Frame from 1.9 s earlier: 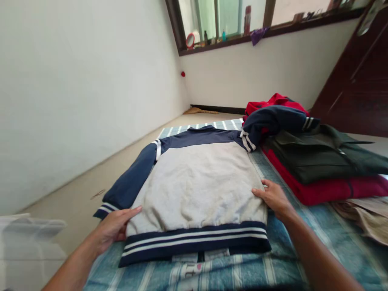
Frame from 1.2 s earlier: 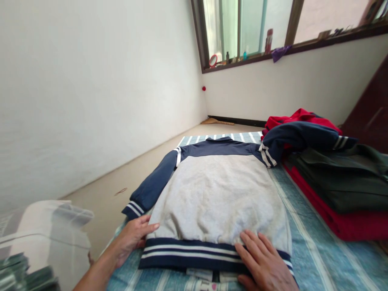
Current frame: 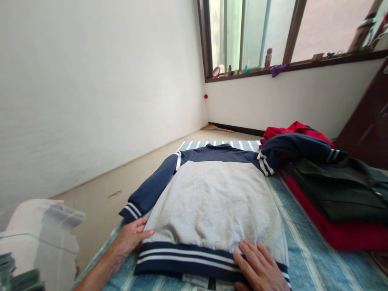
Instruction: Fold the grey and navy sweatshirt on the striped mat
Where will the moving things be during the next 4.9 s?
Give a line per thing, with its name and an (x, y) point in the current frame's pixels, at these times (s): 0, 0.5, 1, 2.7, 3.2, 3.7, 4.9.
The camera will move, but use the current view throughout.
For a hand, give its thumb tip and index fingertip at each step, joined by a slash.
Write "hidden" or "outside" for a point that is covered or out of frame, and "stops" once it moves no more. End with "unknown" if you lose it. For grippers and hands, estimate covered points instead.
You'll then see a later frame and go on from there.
left hand: (159, 228)/(156, 221) (160, 229)/(156, 222) (160, 228)/(156, 221) (193, 218)/(190, 205) (196, 227)/(195, 211) (198, 225)/(197, 211) (228, 249)/(223, 226)

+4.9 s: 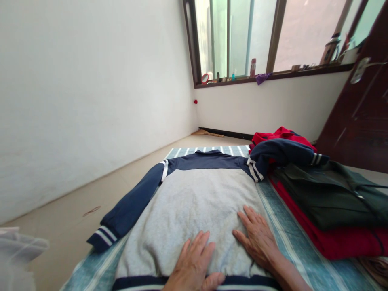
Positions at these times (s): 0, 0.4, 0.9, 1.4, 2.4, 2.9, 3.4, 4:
grey and navy sweatshirt: (204, 207) (203, 208) (202, 206) (200, 198) (208, 186) (213, 182) (213, 181) (210, 187)
left hand: (219, 275)/(214, 246) (202, 250)/(196, 226) (209, 225)/(203, 209) unknown
right hand: (236, 231)/(238, 214) (236, 231)/(238, 215) (233, 201)/(236, 192) (231, 198)/(235, 189) unknown

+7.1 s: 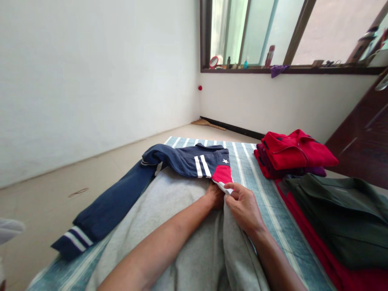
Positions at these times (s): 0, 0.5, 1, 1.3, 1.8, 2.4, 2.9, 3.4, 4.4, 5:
grey and navy sweatshirt: (181, 207) (181, 208) (180, 204) (186, 204) (188, 203) (192, 201) (190, 201) (189, 204) (191, 205) (192, 205)
left hand: (234, 188)/(232, 184) (234, 198)/(234, 192) (234, 200)/(234, 184) (230, 178)/(233, 171) (231, 181)/(234, 175) unknown
right hand: (228, 197)/(223, 190) (233, 201)/(230, 193) (225, 180)/(225, 180) (245, 172)/(241, 174) (238, 180)/(236, 174) (253, 175)/(249, 174) (243, 167)/(239, 170) (236, 165)/(234, 168) (258, 176)/(254, 178) (245, 181)/(244, 182)

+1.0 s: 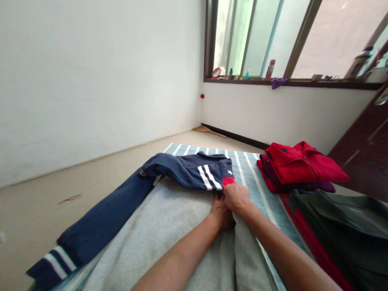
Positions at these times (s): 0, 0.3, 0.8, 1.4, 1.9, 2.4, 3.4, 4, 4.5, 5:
grey and navy sweatshirt: (181, 218) (187, 219) (189, 217) (193, 215) (191, 215) (189, 218) (192, 220) (193, 220) (192, 222) (188, 221)
left hand: (239, 216)/(238, 198) (234, 190)/(237, 183) (235, 194)/(238, 186) unknown
right hand: (230, 193)/(230, 193) (251, 185)/(247, 187) (243, 193)/(241, 186) (259, 188)/(255, 186) (248, 180)/(244, 182) (242, 177)/(239, 180) (264, 190)/(260, 191) (251, 194)/(250, 196) (231, 190)/(231, 189) (222, 197)/(223, 194)

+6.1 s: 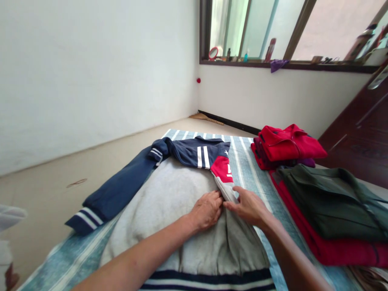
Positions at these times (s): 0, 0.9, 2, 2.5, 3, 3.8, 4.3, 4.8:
grey and navy sweatshirt: (185, 194) (188, 196) (185, 198) (183, 198) (188, 198) (191, 200) stops
left hand: (222, 209)/(226, 206) (237, 224)/(238, 214) (237, 268)/(253, 268) outside/(244, 284) outside/(221, 271) outside/(214, 234) outside/(221, 240) outside/(237, 259)
right hand: (226, 203)/(231, 192) (256, 210)/(251, 215) (223, 232)/(222, 231) (217, 233)/(213, 230) (215, 229)/(209, 228) outside outside/(249, 283) outside/(250, 285)

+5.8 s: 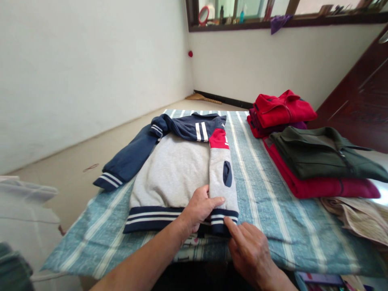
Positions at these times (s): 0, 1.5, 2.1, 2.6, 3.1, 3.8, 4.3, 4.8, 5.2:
grey and navy sweatshirt: (187, 162) (184, 162) (184, 163) (184, 163) (183, 164) (182, 164) (180, 159) (180, 151) (180, 149)
left hand: (225, 201)/(223, 194) (227, 201)/(226, 184) (210, 203)/(207, 201) (210, 215)/(206, 192) (210, 217)/(203, 192) (207, 188)/(210, 184) (227, 161)/(221, 150) (221, 161)/(222, 154) (218, 168)/(218, 157)
right hand: (234, 235)/(225, 220) (222, 232)/(213, 224) (231, 241)/(215, 226) (230, 241)/(214, 228) (217, 201)/(210, 193) (202, 204)/(196, 192) (195, 206)/(193, 187) (211, 150)/(208, 155) (206, 139)/(203, 142)

